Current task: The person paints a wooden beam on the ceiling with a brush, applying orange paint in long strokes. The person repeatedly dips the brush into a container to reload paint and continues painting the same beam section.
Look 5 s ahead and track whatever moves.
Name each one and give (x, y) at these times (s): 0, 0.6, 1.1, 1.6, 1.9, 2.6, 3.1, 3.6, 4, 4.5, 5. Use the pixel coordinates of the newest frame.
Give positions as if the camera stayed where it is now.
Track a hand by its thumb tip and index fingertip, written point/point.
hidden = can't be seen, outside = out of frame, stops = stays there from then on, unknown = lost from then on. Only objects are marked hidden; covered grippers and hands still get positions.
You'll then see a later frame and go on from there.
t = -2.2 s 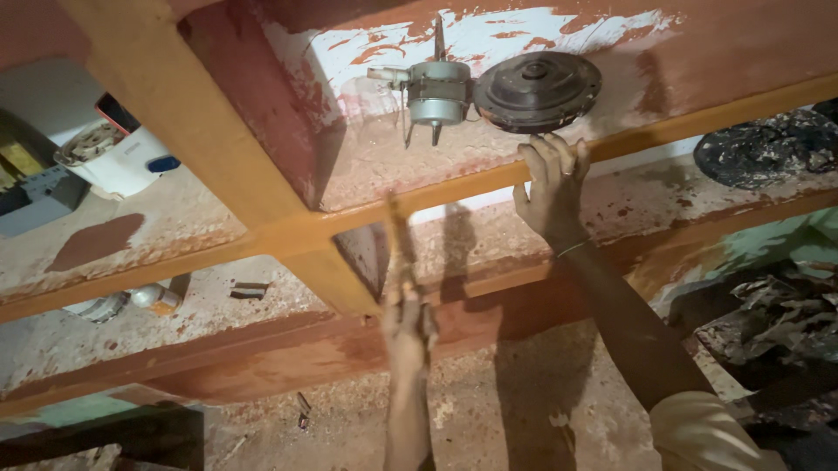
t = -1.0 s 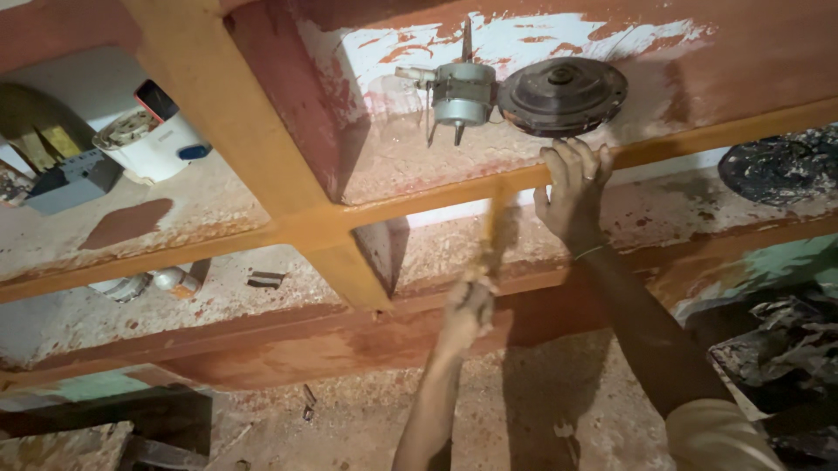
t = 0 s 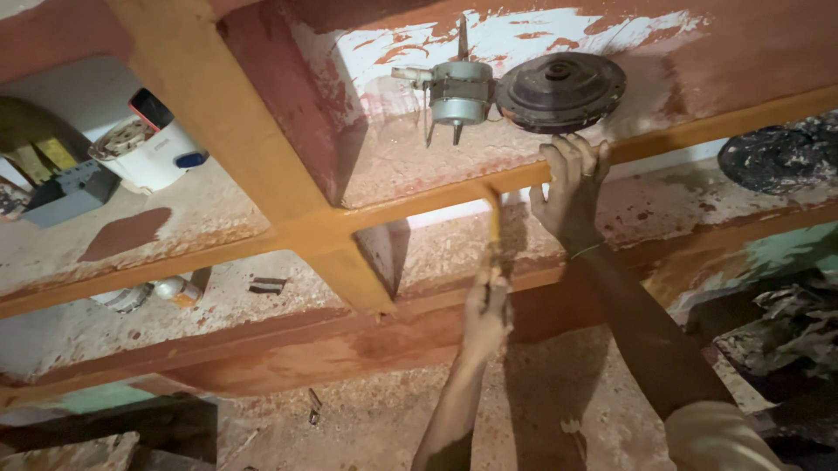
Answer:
paintbrush with orange bristles: (495, 245) (378, 265) (430, 253) (441, 247) (358, 263) (497, 243) (324, 289) (473, 249) (368, 260) (292, 296) (484, 243)
left hand: (499, 282)/(489, 250) (411, 298)/(393, 271) (444, 289)/(434, 262) (447, 285)/(439, 256) (386, 304)/(363, 277) (485, 295)/(485, 270) (360, 320)/(332, 297) (472, 298)/(467, 267) (380, 298)/(374, 272) (327, 325)/(301, 305) (489, 287)/(483, 260)

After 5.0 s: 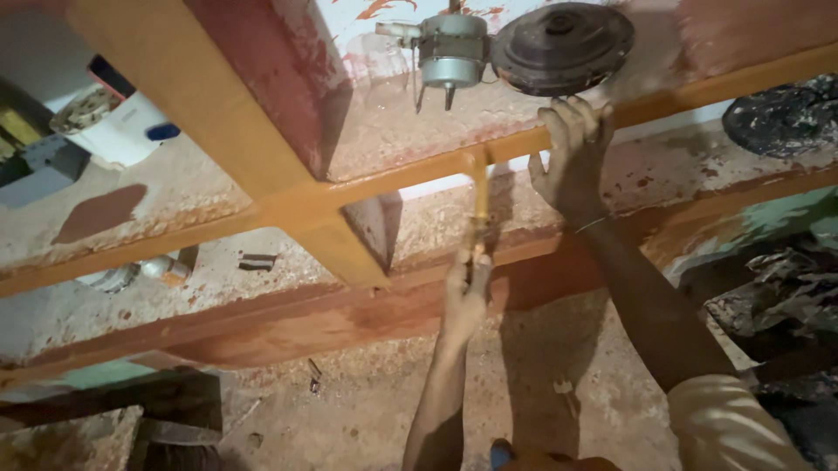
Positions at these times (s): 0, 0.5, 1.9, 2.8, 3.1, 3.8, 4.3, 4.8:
paintbrush with orange bristles: (479, 216) (378, 241) (741, 162) (612, 174) (786, 154) (552, 188) (818, 144) (629, 187)
left hand: (484, 262)/(478, 233) (400, 268)/(385, 243) (547, 192)/(531, 158) (503, 166)/(470, 118) (500, 169)/(467, 124) (500, 157)/(456, 118) (507, 165)/(464, 124) (547, 145)/(514, 111)
right hand: (535, 150)/(546, 111) (537, 155)/(545, 114) (738, 189)/(746, 171) (638, 199)/(628, 181) (772, 187)/(783, 172) (570, 215)/(559, 205) (819, 166)/(823, 152) (642, 212)/(638, 197)

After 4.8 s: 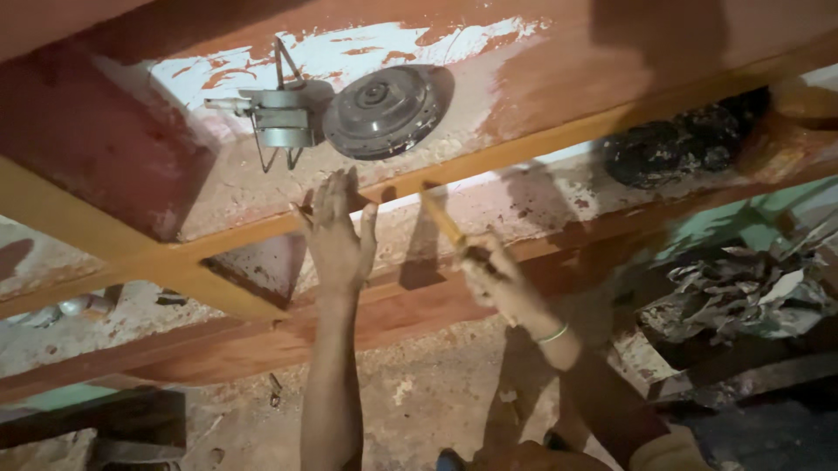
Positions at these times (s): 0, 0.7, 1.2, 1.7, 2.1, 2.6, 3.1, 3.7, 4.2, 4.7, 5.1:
paintbrush with orange bristles: (458, 241) (658, 177) (500, 222) (648, 185) (544, 208) outside (609, 202) outside (632, 197) outside (697, 153)
left hand: (372, 206)/(342, 174) (377, 212)/(337, 178) (379, 214)/(342, 178) (376, 211)/(335, 176) (466, 192)/(427, 153) (490, 189)/(438, 149) (480, 187)/(437, 152) (497, 180)/(452, 139) (511, 177)/(470, 141) stops
right hand: (469, 265)/(468, 249) (680, 203)/(671, 191) (508, 250)/(508, 228) (669, 205)/(659, 196) (558, 238)/(552, 216) (829, 177)/outside (625, 234)/(618, 222) outside (647, 225)/(640, 213) outside (687, 183)/(683, 168)

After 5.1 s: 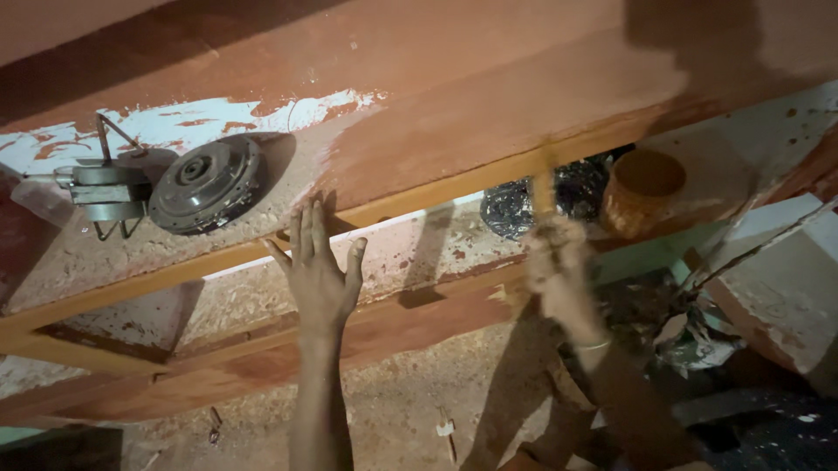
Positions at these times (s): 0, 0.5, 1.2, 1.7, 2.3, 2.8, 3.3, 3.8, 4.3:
paintbrush with orange bristles: (545, 209) (496, 228) (494, 230) (534, 217) (539, 218) (500, 232) (694, 175) (480, 262) (683, 178)
right hand: (535, 239)/(536, 223) (506, 260)/(500, 241) (489, 267)/(488, 249) (544, 257)/(548, 228) (538, 249)/(547, 224) (511, 264)/(505, 244) (666, 211)/(686, 195) (513, 299)/(505, 272) (670, 217)/(692, 189)

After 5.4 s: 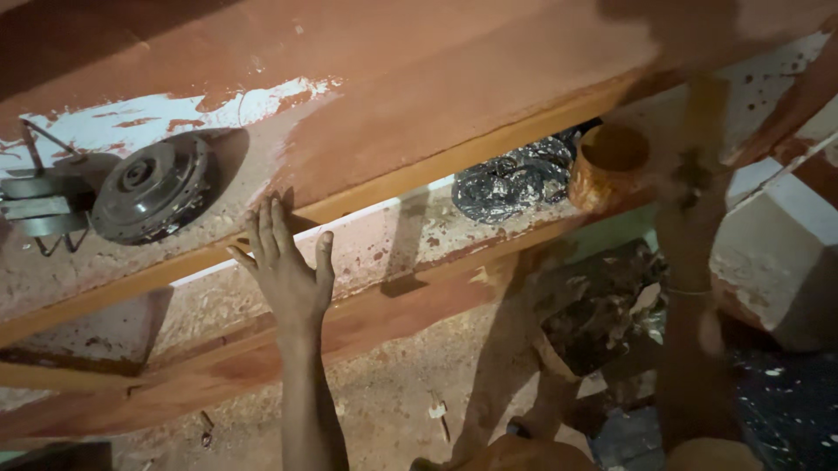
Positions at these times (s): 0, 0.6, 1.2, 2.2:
paintbrush with orange bristles: (700, 137) (479, 215) (665, 167) (680, 180)
left hand: (326, 232)/(273, 200) (329, 231)/(275, 198) (328, 233)/(276, 199) (532, 258)/(525, 202)
right hand: (674, 176)/(687, 157) (489, 265)/(490, 240) (641, 206)/(674, 186) (700, 220)/(689, 184)

